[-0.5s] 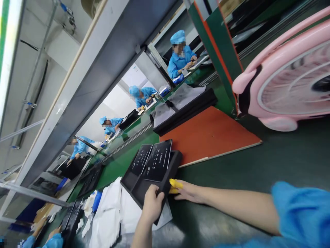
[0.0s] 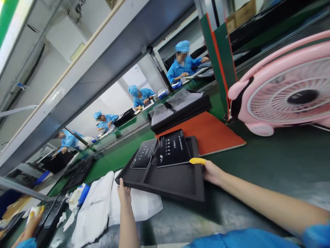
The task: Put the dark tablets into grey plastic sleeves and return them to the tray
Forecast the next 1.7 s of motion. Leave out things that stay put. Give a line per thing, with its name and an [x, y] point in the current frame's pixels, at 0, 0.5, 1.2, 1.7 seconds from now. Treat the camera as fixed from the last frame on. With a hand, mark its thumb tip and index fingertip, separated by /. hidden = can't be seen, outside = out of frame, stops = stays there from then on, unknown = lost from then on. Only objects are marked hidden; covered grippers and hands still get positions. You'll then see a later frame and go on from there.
black two-compartment tray: [162, 167] [202, 164] stops
dark tablet: [173, 148] [200, 138] [203, 139] [203, 139]
dark tablet: [144, 154] [163, 150] [161, 147] [161, 147]
grey translucent plastic sleeve: [135, 201] [135, 201] [135, 201] [129, 181]
left hand: [120, 178]/[121, 177] [155, 191]/[151, 195] [142, 175]/[139, 173] [139, 174]/[138, 176]
right hand: [191, 163]/[189, 162] [230, 146]/[229, 139] [189, 190]/[191, 198] unknown

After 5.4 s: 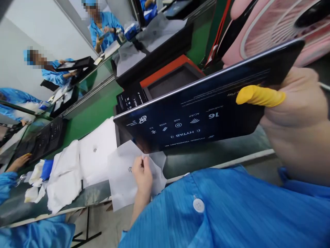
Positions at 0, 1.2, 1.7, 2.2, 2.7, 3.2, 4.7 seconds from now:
dark tablet: [206, 110] hidden hidden [167, 134] [151, 138] [169, 99] [185, 103]
grey translucent plastic sleeve: [131, 176] [116, 172] [140, 158] [168, 141] [147, 137] [166, 89] [183, 100]
left hand: [146, 158]/[146, 168] [133, 143]/[138, 154] unknown

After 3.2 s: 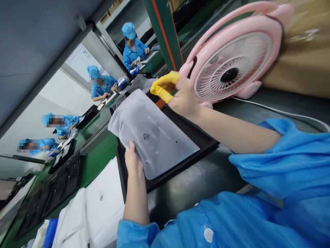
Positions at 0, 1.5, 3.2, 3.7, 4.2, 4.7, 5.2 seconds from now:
dark tablet: [157, 140] [183, 133] [171, 136] stops
dark tablet: [129, 149] [129, 149] [136, 151] [104, 168] [122, 184] [123, 166] [129, 160]
grey translucent plastic sleeve: [152, 134] [181, 131] [170, 134] stops
grey translucent plastic sleeve: [105, 203] [105, 203] [106, 209] [105, 214] [100, 215] [98, 175] [123, 161]
left hand: [131, 141]/[132, 139] [121, 172]/[121, 170] [92, 188]/[95, 187] [83, 193]/[85, 198] [83, 192]/[86, 197] [127, 166]/[128, 166] [112, 150]/[106, 145]
right hand: [150, 99]/[149, 94] [141, 126]/[142, 124] [136, 139]/[138, 137] [100, 167]/[112, 160] [119, 181]/[125, 177] [128, 152]/[133, 152] [123, 142]/[132, 143]

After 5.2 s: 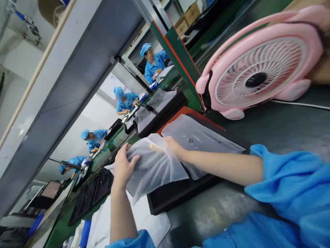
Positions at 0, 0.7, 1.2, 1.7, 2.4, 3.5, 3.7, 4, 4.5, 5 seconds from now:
black two-compartment tray: [188, 169] [188, 169] [188, 169] [181, 161] [152, 110] stops
dark tablet: [201, 143] [201, 143] [201, 143] [198, 145] [159, 98] [158, 101] stops
dark tablet: [155, 167] [155, 160] [162, 174] [161, 173] [144, 118] stops
grey translucent plastic sleeve: [199, 142] [199, 142] [199, 142] [196, 143] [159, 98] [158, 101] stops
grey translucent plastic sleeve: [150, 167] [153, 157] [160, 171] [160, 171] [143, 117] stops
black two-compartment tray: [103, 185] [103, 185] [103, 185] [103, 185] [103, 185] [103, 185] [120, 158] [121, 160] [124, 177] [156, 184]
dark tablet: [105, 176] [105, 176] [105, 176] [105, 176] [105, 176] [105, 176] [125, 147] [126, 149] [128, 156] [161, 158]
dark tablet: [110, 168] [110, 168] [110, 168] [110, 168] [110, 168] [110, 168] [114, 162] [115, 163] [119, 172] [138, 163]
left hand: [140, 157]/[135, 153] [136, 163]/[137, 163] [148, 171]/[149, 171] [146, 194]/[148, 195] [134, 129]/[136, 129] unknown
right hand: [149, 150]/[157, 152] [130, 125]/[133, 122] [124, 130]/[124, 127] [227, 142]/[231, 138] [173, 88]/[175, 85] [160, 153]/[162, 154] [160, 152]/[163, 154] [160, 151]/[163, 152] [148, 166]/[149, 165] [181, 163]/[177, 163]

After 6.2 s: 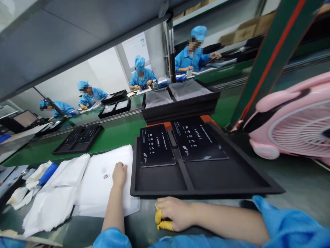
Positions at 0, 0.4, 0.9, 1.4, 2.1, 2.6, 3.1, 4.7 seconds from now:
dark tablet: [199, 140] [199, 140] [199, 140] [199, 140] [193, 139] [203, 129] [236, 129] hidden
grey translucent plastic sleeve: [106, 180] [104, 184] [103, 181] [130, 206] [146, 202] [139, 209] [137, 206] [123, 213]
left hand: [124, 166]/[123, 167] [120, 167]/[122, 170] [119, 166]/[121, 169] [152, 183]/[153, 191] [184, 206]/[179, 199] [179, 201]/[180, 209] [182, 212]/[175, 208] [129, 188]/[129, 203]
right hand: [158, 230]/[158, 227] [153, 220]/[151, 223] [158, 221]/[156, 223] [185, 208]/[179, 207] [179, 120]/[182, 117] [185, 113]/[193, 104] [293, 116]/[283, 114] unknown

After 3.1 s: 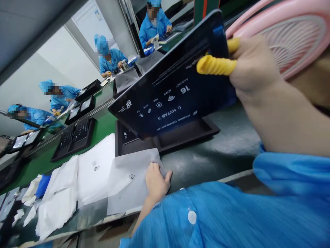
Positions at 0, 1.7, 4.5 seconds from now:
dark tablet: [175, 90] hidden [137, 148]
grey translucent plastic sleeve: [134, 180] [115, 192] [133, 144]
left hand: [165, 170]/[159, 169] [109, 169]/[112, 179] [95, 133]/[98, 135]

